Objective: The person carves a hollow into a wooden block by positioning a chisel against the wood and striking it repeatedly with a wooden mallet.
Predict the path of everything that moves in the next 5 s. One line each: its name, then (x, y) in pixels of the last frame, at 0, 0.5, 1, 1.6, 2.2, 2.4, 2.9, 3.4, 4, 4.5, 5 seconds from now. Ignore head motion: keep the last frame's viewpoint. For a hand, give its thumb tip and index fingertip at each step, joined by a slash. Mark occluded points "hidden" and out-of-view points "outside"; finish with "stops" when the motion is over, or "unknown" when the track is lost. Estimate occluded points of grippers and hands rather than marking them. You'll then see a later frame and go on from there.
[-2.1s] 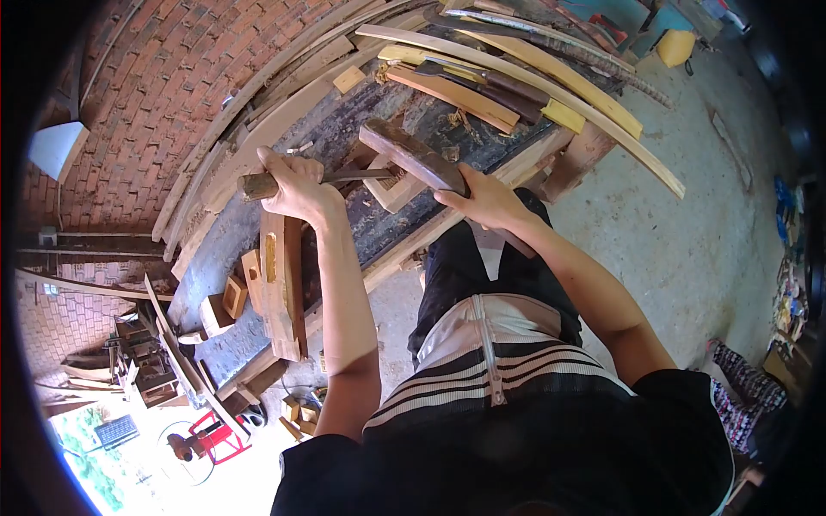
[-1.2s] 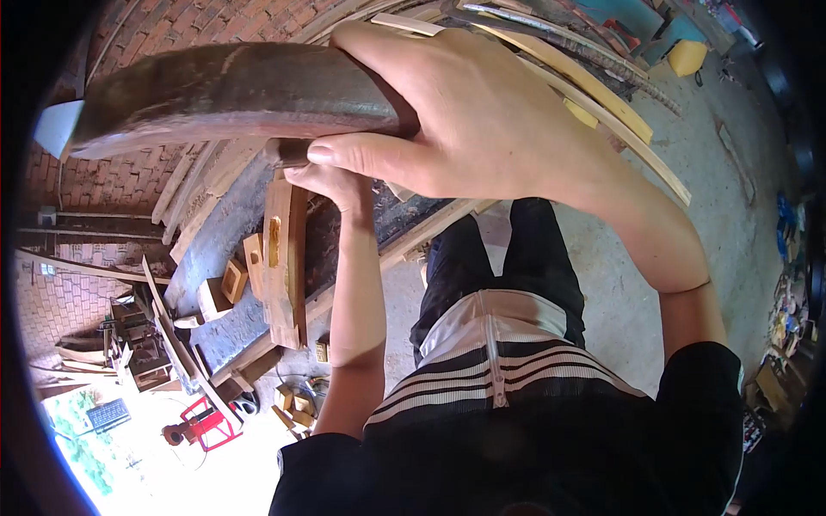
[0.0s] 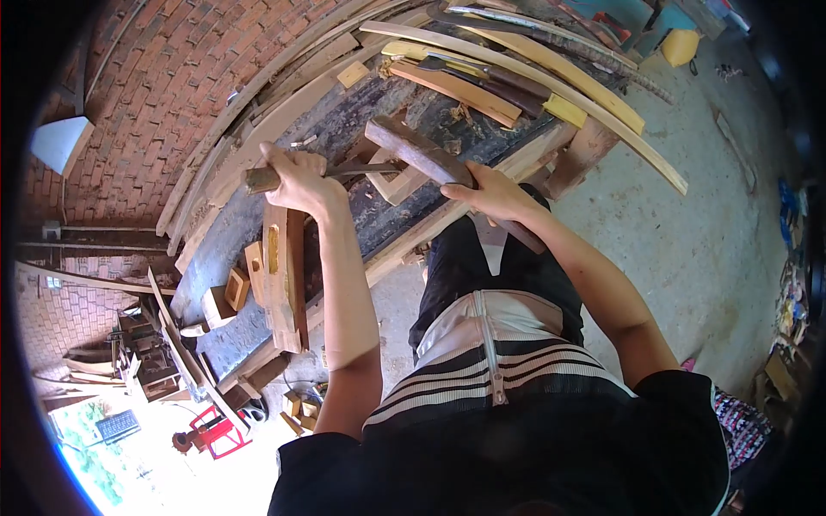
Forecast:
wooden-handled chisel: (328, 172) (314, 146) (330, 171) (324, 159) (352, 124) (366, 117) (362, 121) (340, 133) (443, 99) (441, 106) (431, 104)
dark wooden mallet stick: (448, 172) (346, 111) (405, 121) (447, 173) (438, 123) (425, 35) (403, 43) (486, 147) (524, 160) (533, 136) (526, 125)
left hand: (267, 142)/(288, 167) (340, 111)/(324, 108) (304, 134)/(310, 145) (258, 121)/(285, 138) (346, 66)/(350, 87) (361, 58)/(362, 68) (357, 68)/(357, 76) (309, 62)/(316, 90) (482, 73)/(459, 86) (489, 76)/(470, 72) (476, 62)/(461, 64)
right hand: (442, 191)/(458, 177) (363, 150)/(384, 94) (404, 154)/(417, 123) (442, 192)/(452, 180) (423, 141)/(432, 136) (375, 75)/(399, 38) (382, 78)/(408, 44) (473, 164)/(482, 167) (517, 176)/(524, 180) (528, 155)/(533, 168) (522, 151)/(532, 164)

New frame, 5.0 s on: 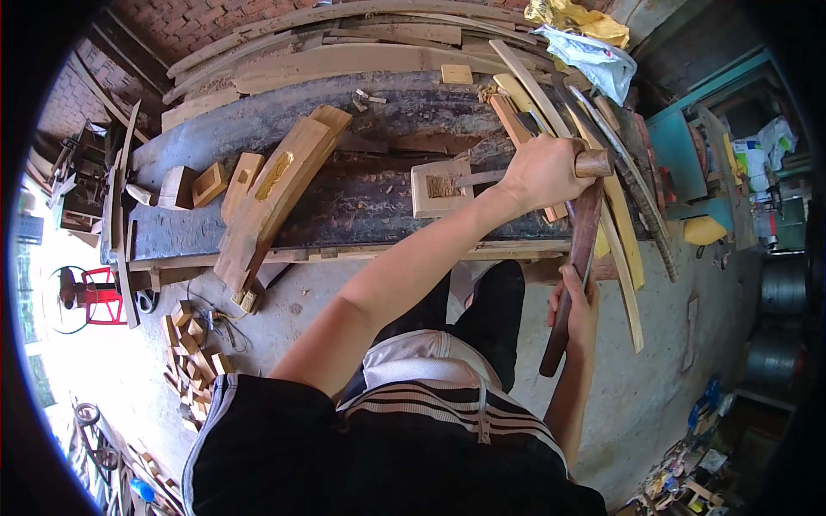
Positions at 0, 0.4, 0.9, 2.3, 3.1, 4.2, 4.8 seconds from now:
wooden-handled chisel: (529, 172) (528, 169) (522, 177) (383, 145) (376, 153) (381, 154) (388, 153)
dark wooden mallet stick: (583, 245) (603, 240) (668, 209) (560, 246) (532, 237) stops
left hand: (592, 174)/(576, 162) (589, 167)/(577, 152) (574, 183)/(575, 163) (359, 67)/(358, 96) (335, 81)/(348, 111) (348, 78)/(354, 111) (363, 77)/(366, 109)
right hand: (570, 264)/(562, 274) (595, 253)/(589, 259) (651, 226)/(642, 216) (546, 274)/(546, 269) (520, 269)/(529, 253) (516, 274)/(527, 258) (514, 275)/(525, 258)

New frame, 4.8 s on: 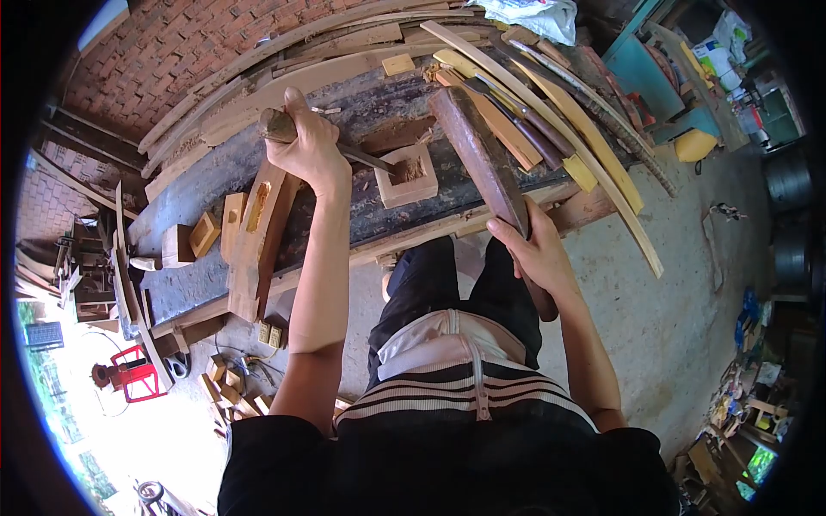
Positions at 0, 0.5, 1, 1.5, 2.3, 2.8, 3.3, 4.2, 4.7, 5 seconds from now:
wooden-handled chisel: (337, 147) (347, 114) (355, 126) (339, 157) (374, 124) (373, 120) (385, 115) (327, 152) (347, 150) (346, 139)
dark wooden mallet stick: (498, 188) (504, 93) (405, 107) (451, 184) (451, 187) (428, 11) (429, 45) (460, 192) (459, 190) (465, 160)
left hand: (294, 91)/(306, 116) (370, 79)/(366, 95) (390, 99)/(370, 107) (297, 103)/(304, 134) (371, 57)/(362, 76) (381, 65)/(375, 73) (402, 63)/(399, 64) (274, 110)/(284, 131) (301, 95)/(311, 123) (345, 91)/(355, 123)
right hand: (491, 223)/(504, 207) (469, 152)/(485, 106) (404, 130)/(431, 73) (443, 204)/(463, 189) (443, 207)/(459, 198) (390, 61)/(412, 36) (405, 77)/(429, 41) (451, 209)/(469, 197) (449, 210)/(467, 204) (453, 184)/(457, 176)

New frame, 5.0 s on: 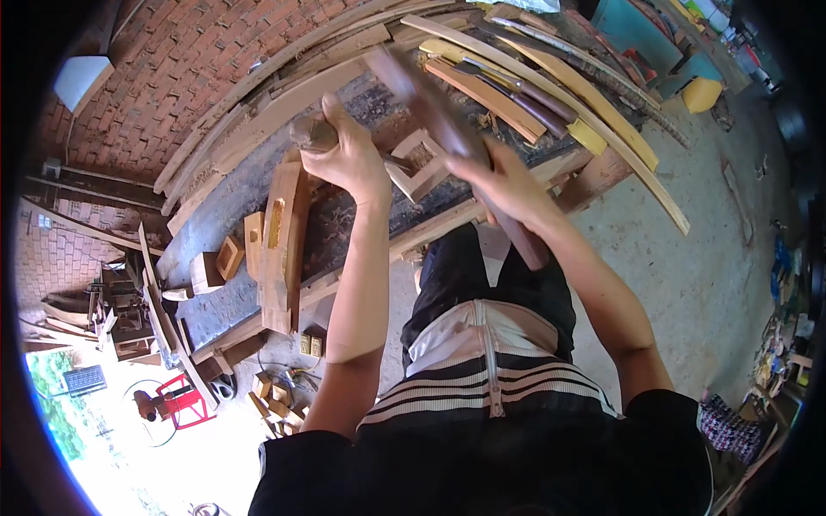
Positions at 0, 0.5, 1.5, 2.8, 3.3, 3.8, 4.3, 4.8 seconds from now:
wooden-handled chisel: (338, 143) (333, 143) (344, 162) (351, 171) (343, 170) (345, 146) (355, 138) (344, 145)
dark wooden mallet stick: (458, 142) (371, 98) (464, 173) (398, 136) (456, 143) (456, 167) (456, 165) (393, 119)
left hand: (327, 99)/(344, 126) (356, 116)/(349, 110) (279, 127)/(303, 149) (398, 149)/(369, 123) (299, 132)/(308, 158) (305, 91)/(311, 113) (339, 80)/(343, 102) (374, 113)/(347, 102)
right hand: (448, 167)/(456, 160) (384, 164)/(414, 104) (459, 196)/(477, 184) (396, 182)/(433, 133) (447, 170)/(467, 153) (452, 188)/(479, 165) (452, 187)/(479, 165) (382, 147)/(408, 94)

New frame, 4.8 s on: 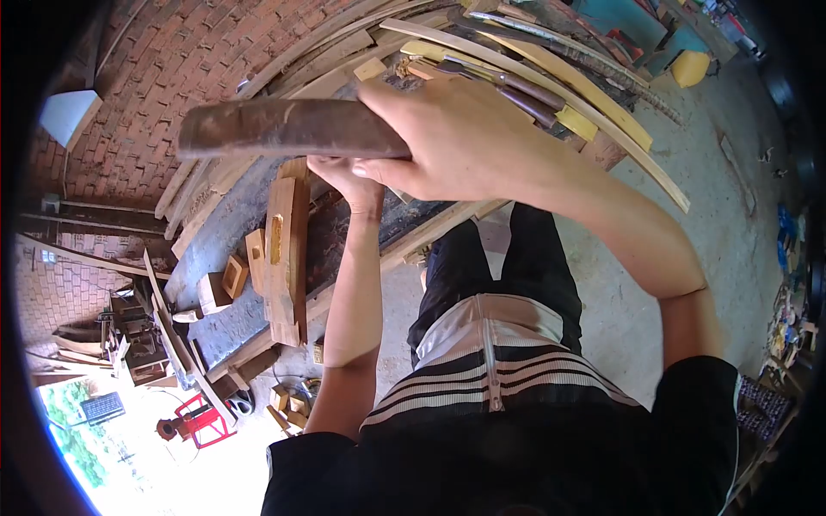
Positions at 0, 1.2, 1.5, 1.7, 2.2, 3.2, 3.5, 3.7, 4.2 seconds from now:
wooden-handled chisel: (330, 159) (333, 183) (324, 170) (338, 164) (349, 159) (328, 154) (322, 153) (322, 147) (336, 178)
dark wooden mallet stick: (368, 132) (448, 165) (448, 169) (448, 168) (449, 170) (364, 135) (344, 114) (349, 105) (452, 155)
left hand: (356, 124)/(329, 116) (281, 150)/(292, 168) (262, 142)/(282, 164) (286, 126)/(298, 145) (313, 110)/(317, 127) (352, 119)/(322, 116) (356, 117)/(331, 114) (353, 116)/(343, 118) (302, 143)/(314, 164)
right hand: (360, 161)/(381, 105) (445, 188)/(465, 165) (446, 190)/(467, 168) (446, 188)/(467, 170) (446, 188)/(467, 173) (382, 155)/(378, 93) (352, 149)/(371, 101) (364, 151)/(376, 92) (449, 183)/(466, 162)

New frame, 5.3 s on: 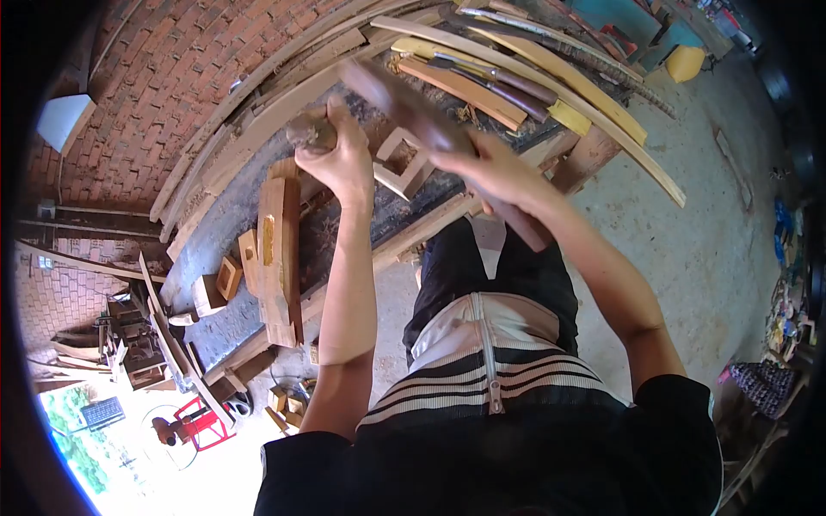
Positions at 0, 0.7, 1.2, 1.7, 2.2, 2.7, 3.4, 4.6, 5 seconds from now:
wooden-handled chisel: (325, 142) (325, 152) (319, 180) (332, 157) (350, 137) (331, 174) (332, 166) (317, 155) (327, 125)
dark wooden mallet stick: (445, 139) (392, 108) (451, 162) (453, 162) (393, 104) (429, 122) (447, 160) (353, 88) (350, 57)
left hand: (335, 97)/(343, 119) (343, 114)/(333, 120) (257, 157)/(276, 180) (304, 109)/(313, 128) (383, 109)/(359, 101) (291, 139)/(297, 155) (276, 131)/(286, 147) (302, 113)/(305, 123) (358, 100)/(340, 104)
right hand: (431, 161)/(444, 154) (390, 148)/(403, 105) (448, 186)/(470, 169) (445, 179)/(461, 170) (396, 144)/(414, 89) (417, 155)/(431, 133) (446, 185)/(466, 167) (353, 136)/(373, 82) (346, 119)/(355, 56)

